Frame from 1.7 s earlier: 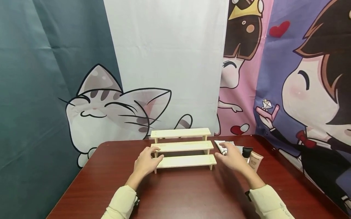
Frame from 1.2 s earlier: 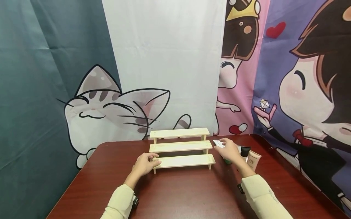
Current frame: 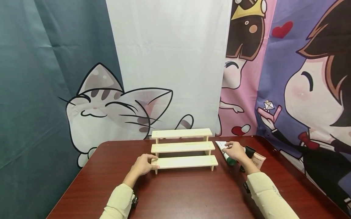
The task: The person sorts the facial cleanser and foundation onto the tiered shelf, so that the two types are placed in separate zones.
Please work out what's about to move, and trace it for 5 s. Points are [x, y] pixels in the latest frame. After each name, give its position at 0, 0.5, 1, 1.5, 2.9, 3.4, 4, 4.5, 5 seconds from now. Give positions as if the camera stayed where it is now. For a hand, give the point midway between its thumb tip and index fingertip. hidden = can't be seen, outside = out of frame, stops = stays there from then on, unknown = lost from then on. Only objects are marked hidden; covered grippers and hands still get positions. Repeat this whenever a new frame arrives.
white tube with green cap: [225, 153] [225, 153] [227, 151] [225, 151] [221, 143] [220, 141] [214, 136] [204, 134] [191, 133]
black and beige foundation tube: [247, 156] [252, 155] [255, 166] stops
right hand: [224, 149] [227, 149] [230, 152] [228, 154] [222, 145] [221, 143] [216, 139] [206, 136] [193, 137]

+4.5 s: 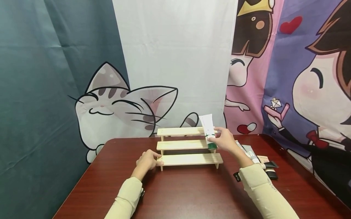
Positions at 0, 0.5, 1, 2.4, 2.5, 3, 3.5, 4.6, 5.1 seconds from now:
white tube with green cap: [209, 131] [196, 131] [191, 128] [180, 115] [179, 116] [172, 116] stops
right hand: [211, 134] [198, 135] [193, 132] [182, 120] [180, 120] [174, 120] [172, 121] [175, 123] [179, 126]

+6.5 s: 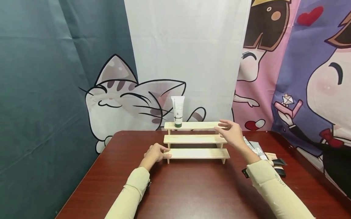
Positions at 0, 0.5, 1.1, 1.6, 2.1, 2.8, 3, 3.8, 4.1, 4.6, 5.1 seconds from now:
slim silver cleanser tube: [248, 144] [248, 144] [248, 144] [248, 144] [248, 144] [248, 145] [248, 146] [246, 145] [247, 144] [244, 138] [241, 136]
right hand: [216, 124] [229, 126] [240, 132] [245, 139] [247, 142] [249, 144] [247, 145] [246, 144] [247, 142] [245, 138] [239, 136]

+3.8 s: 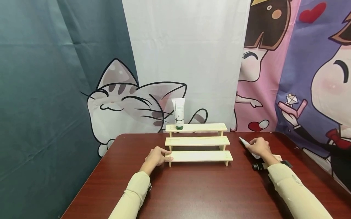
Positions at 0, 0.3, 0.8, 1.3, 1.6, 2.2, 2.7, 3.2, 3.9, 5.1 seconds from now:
slim silver cleanser tube: [248, 147] [250, 145] [247, 139] [243, 138] [241, 134] [235, 128] [226, 127] [219, 124] [207, 119] [197, 116]
right hand: [249, 146] [250, 144] [248, 139] [242, 137] [241, 134] [235, 129] [227, 127] [220, 124] [208, 119] [198, 115]

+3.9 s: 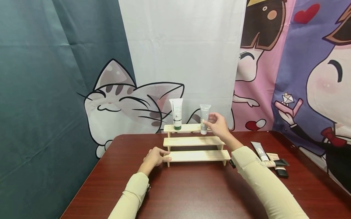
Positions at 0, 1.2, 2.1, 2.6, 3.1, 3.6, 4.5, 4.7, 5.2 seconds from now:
slim silver cleanser tube: [205, 119] [195, 116] stops
right hand: [205, 119] [196, 115] [195, 117] [203, 121] [211, 126] [221, 130] [241, 137] [245, 139] [254, 144]

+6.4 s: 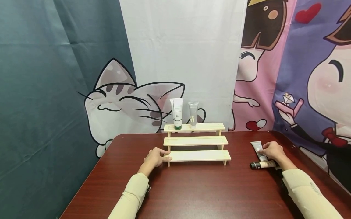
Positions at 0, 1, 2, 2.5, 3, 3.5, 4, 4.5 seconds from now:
silver cleanser tube: [259, 151] [257, 150] [252, 147] [246, 140] [239, 135] [233, 129] [228, 124] [224, 120]
right hand: [263, 151] [260, 150] [252, 146] [245, 140] [239, 133] [233, 128] [228, 123] [224, 119]

